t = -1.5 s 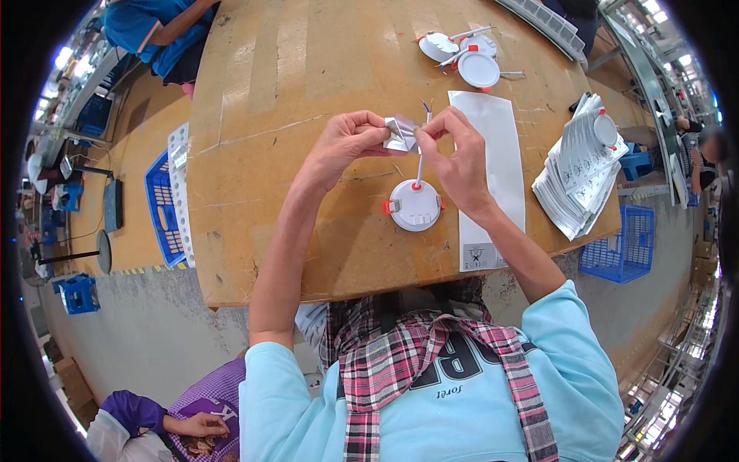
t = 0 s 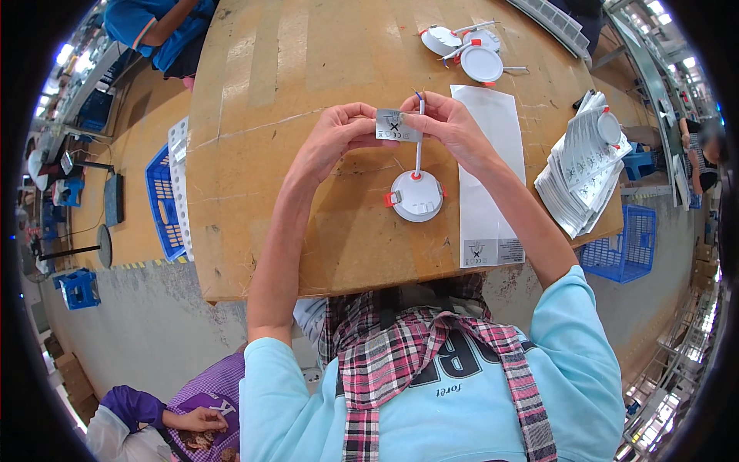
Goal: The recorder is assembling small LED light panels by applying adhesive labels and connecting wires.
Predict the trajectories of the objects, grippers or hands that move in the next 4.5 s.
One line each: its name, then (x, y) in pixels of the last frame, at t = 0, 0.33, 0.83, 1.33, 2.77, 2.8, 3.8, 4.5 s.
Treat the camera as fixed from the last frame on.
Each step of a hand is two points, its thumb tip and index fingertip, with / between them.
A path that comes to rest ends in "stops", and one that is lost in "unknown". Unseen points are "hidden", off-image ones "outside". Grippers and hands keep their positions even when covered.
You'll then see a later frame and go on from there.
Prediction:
silver adhesive label: (397, 125) (397, 124) (397, 122) (395, 124) (394, 122) (394, 122) (406, 118) (417, 119)
left hand: (379, 117)/(386, 123) (377, 118)/(385, 121) (377, 115)/(391, 119) (388, 115)/(389, 125) (361, 98)/(385, 113) (361, 98)/(385, 113) (378, 113)/(394, 116) (409, 125)/(407, 120)
right hand: (407, 118)/(403, 118) (407, 118)/(403, 116) (410, 114)/(404, 110) (408, 116)/(403, 111) (414, 107)/(412, 108) (414, 107)/(412, 107) (423, 119)/(427, 110) (424, 127)/(419, 126)

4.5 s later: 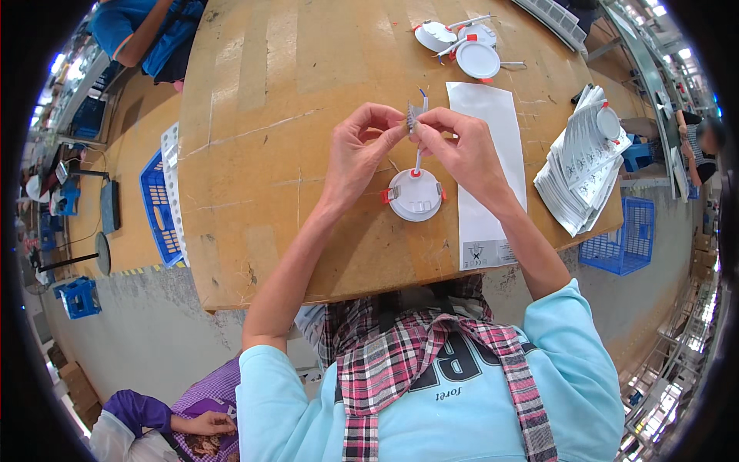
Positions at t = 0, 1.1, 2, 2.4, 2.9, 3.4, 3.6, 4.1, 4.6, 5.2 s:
round white LED light with red clips and cable: (415, 195) (415, 194) (408, 193) (408, 193) (408, 193) (408, 195) (409, 197) (407, 205) (402, 203) (395, 198)
silver adhesive label: (412, 120) (408, 117) (407, 115) (406, 115) (405, 115) (407, 115) (407, 115) (404, 121) (404, 121) (386, 122)
left hand: (404, 127)/(401, 121) (397, 128)/(398, 118) (391, 129)/(394, 119) (391, 129)/(395, 120) (391, 128)/(393, 119) (391, 128)/(393, 122) (389, 130)/(390, 126) (391, 130)/(391, 129) (390, 128)/(388, 124) (377, 115)/(379, 116)
right hand: (419, 128)/(415, 126) (420, 125)/(409, 123) (415, 123)/(405, 123) (415, 126)/(406, 127) (413, 123)/(404, 125) (413, 127)/(407, 127) (411, 129)/(408, 129) (412, 130)/(404, 134) (408, 134)/(403, 132) (408, 114)/(416, 112)

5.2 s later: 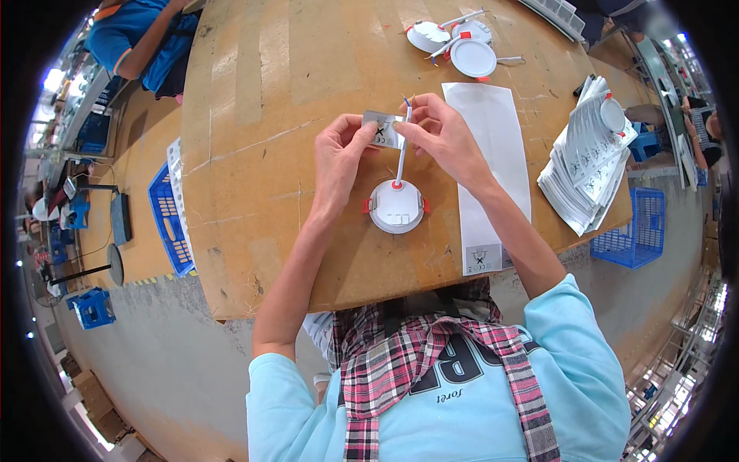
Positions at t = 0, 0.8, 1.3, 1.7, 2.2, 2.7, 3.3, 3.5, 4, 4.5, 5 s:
round white LED light with red clips and cable: (396, 206) (406, 211) (400, 199) (407, 204) (411, 211) (411, 210) (413, 206) (406, 199) (379, 190) (389, 190) (387, 192)
silver adhesive label: (383, 129) (382, 141) (399, 123) (390, 130) (382, 153) (383, 164) (382, 153) (393, 134) (390, 131) (430, 140) (432, 146)
left hand: (373, 123)/(376, 124) (352, 117)/(374, 123) (369, 130)/(380, 124) (370, 123)/(380, 125) (355, 128)/(370, 125) (386, 153)/(390, 131) (362, 138)/(377, 128) (379, 140)/(380, 130) (370, 120)/(377, 124) (423, 125)/(423, 127) (427, 131)/(427, 134)
right hand: (404, 121)/(413, 117) (401, 130)/(402, 123) (418, 113)/(410, 117) (413, 121)/(409, 119) (402, 143)/(397, 123) (400, 154)/(389, 124) (402, 151)/(393, 117) (408, 136)/(410, 105) (414, 149)/(415, 128) (443, 108)/(435, 118) (443, 119)/(437, 126)

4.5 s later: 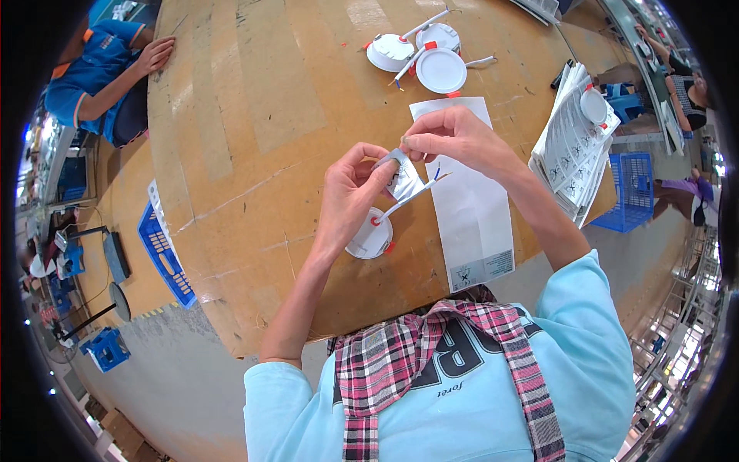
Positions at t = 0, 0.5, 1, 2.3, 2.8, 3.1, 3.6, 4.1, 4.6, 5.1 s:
silver adhesive label: (402, 176) (404, 181) (405, 184) (408, 191) (411, 192) (410, 189) (411, 191) (413, 191) (413, 199) (412, 184)
left hand: (393, 162)/(393, 161) (397, 166)/(398, 167) (399, 170)/(398, 169) (403, 173)/(396, 163) (400, 173)/(398, 166) (394, 171)/(398, 170) (395, 176)/(396, 172) (402, 175)/(404, 172) (399, 193)/(420, 181) (385, 197)/(365, 157)
right hand: (411, 141)/(405, 149) (412, 153)/(408, 157) (414, 154)/(409, 159) (417, 167)/(415, 165) (420, 167)/(417, 166) (416, 166)/(414, 170) (409, 163)/(410, 173) (405, 163)/(406, 176) (399, 168)/(400, 180) (409, 157)/(411, 171)

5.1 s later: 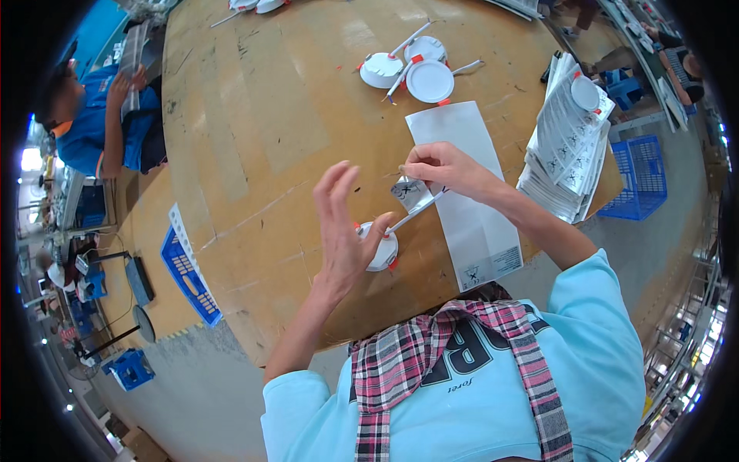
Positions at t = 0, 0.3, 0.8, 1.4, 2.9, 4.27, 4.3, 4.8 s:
round white LED light with red clips and cable: (376, 247) (385, 259) (390, 262) (389, 259) (398, 265) (394, 264) (393, 266) (389, 257)
silver adhesive label: (411, 193) (392, 187) (384, 200) (385, 197) (372, 210) (378, 207) (378, 208) (383, 200)
left hand: (385, 207)/(362, 172) (384, 243)/(377, 235) (364, 195)/(365, 198) (367, 197)/(369, 199) (360, 202)/(357, 216) (377, 214)/(382, 222) (376, 214)/(381, 222) (376, 207)/(378, 216)
right hand: (405, 167)/(410, 180) (391, 166)/(388, 170) (372, 188)/(358, 161) (362, 181)/(351, 155) (377, 210)/(382, 223) (381, 217)/(379, 223) (381, 217)/(379, 223) (396, 203)/(395, 212)

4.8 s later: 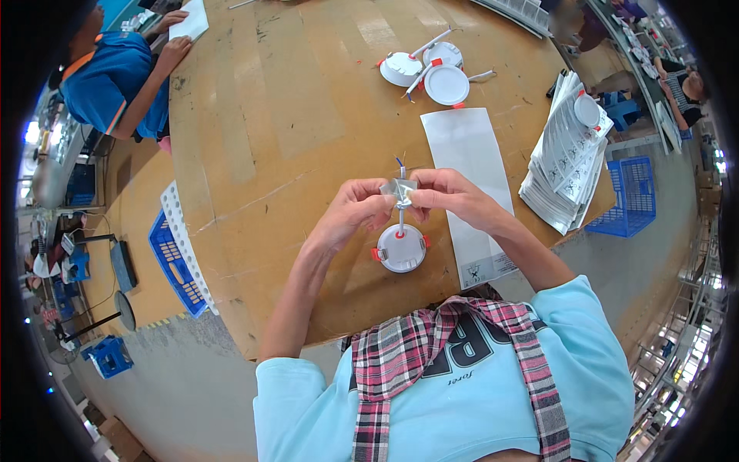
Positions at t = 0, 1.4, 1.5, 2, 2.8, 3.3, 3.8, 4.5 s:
round white LED light with red clips and cable: (401, 248) (416, 258) (417, 258) (404, 240) (405, 248) (404, 251) (405, 255) (406, 258)
silver adhesive label: (400, 192) (413, 207) (413, 206) (385, 182) (398, 185) (394, 190) (395, 195) (395, 199)
left hand: (392, 198)/(392, 207) (370, 211)/(365, 221) (371, 207)/(365, 218) (358, 198)/(361, 206) (334, 186)/(347, 186) (367, 203)/(364, 203) (362, 207)/(354, 210) (366, 209)/(368, 199)
right hand: (413, 195)/(410, 205) (449, 210)/(458, 211) (451, 210)/(458, 214) (419, 192)/(426, 191) (426, 195)/(436, 199) (426, 198)/(430, 202) (431, 204)/(434, 209) (441, 154)/(423, 168)

